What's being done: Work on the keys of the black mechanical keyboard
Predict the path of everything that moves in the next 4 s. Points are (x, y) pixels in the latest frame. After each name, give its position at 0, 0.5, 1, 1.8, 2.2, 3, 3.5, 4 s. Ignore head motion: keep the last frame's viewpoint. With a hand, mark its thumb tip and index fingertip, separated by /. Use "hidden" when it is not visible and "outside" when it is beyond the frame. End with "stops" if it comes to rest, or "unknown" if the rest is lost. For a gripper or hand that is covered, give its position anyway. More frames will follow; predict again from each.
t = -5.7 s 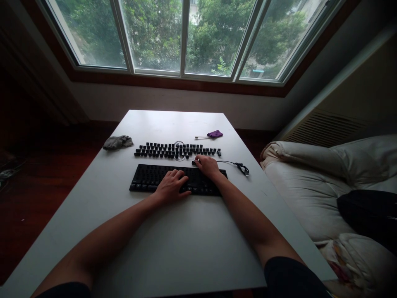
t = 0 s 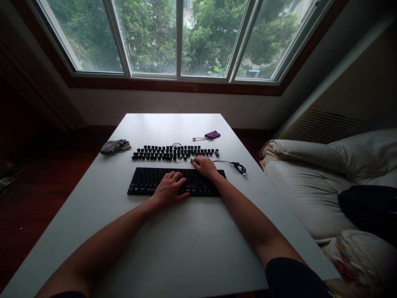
right hand: (194, 163)/(193, 163) (192, 164)/(191, 161) (198, 157)/(196, 156) (194, 153)/(193, 152) (194, 153)/(191, 152) (193, 156)/(192, 155) stops

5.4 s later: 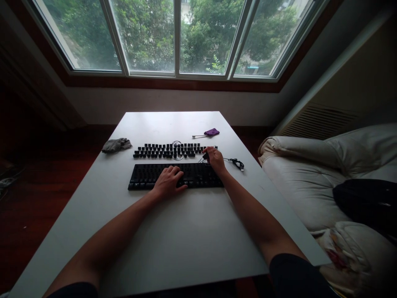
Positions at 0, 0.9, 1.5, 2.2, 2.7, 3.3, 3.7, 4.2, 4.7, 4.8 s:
right hand: (208, 147)/(204, 153) (204, 156)/(205, 156) (205, 153)/(203, 151) (209, 151)/(207, 149) (201, 149)/(199, 148) (196, 154)/(194, 152) (199, 153)/(197, 152) (200, 152)/(198, 152) (197, 155)/(194, 154) (196, 155)/(194, 155)

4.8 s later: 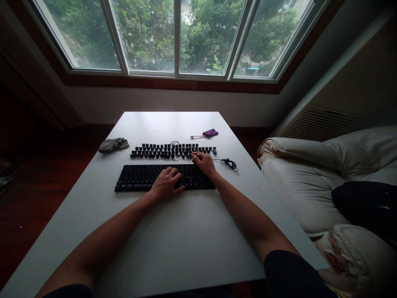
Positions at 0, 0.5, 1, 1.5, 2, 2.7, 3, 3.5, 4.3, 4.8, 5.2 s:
wire keycap puller: hidden hidden hidden hidden (199, 162) (204, 170) (203, 169) (201, 169) (207, 166) stops
left hand: (184, 187)/(182, 179) (184, 187)/(182, 179) (184, 186)/(182, 179) (184, 186)/(182, 178) (183, 187)/(182, 178) (184, 186)/(182, 178) (184, 187)/(183, 178) (184, 187)/(184, 178) (184, 185)/(183, 178) (192, 169)/(193, 164) (193, 170)/(193, 163)
right hand: (193, 156)/(191, 155) (194, 155)/(192, 155) (198, 151)/(199, 157) (197, 152)/(199, 158) (193, 160)/(198, 164) (200, 171)/(200, 172) (199, 173)/(199, 173) (200, 168)/(200, 174) (204, 165)/(202, 166) (205, 165)/(202, 163) (203, 167)/(200, 164)

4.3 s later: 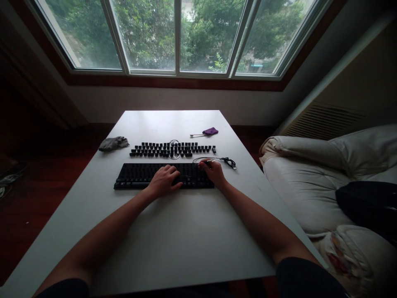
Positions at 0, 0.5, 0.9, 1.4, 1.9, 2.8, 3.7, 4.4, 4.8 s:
black keycap: hidden (191, 163) (191, 165) (192, 165) (193, 166) (194, 168) hidden (191, 160) (193, 153)
left hand: (181, 183)/(181, 176) (190, 168)/(191, 162) (190, 168)/(191, 162) (190, 170)/(191, 162) (191, 170)/(192, 162) (192, 173)/(194, 166) (192, 176)/(203, 171) (190, 165)/(197, 160) (194, 156)/(198, 152)
right hand: (201, 163)/(200, 165) (202, 164)/(199, 161) (200, 166)/(197, 163) (199, 167)/(196, 165) (202, 164)/(198, 162) (201, 163)/(200, 164) (201, 164)/(200, 166) (209, 159)/(207, 161) (208, 161)/(206, 166)

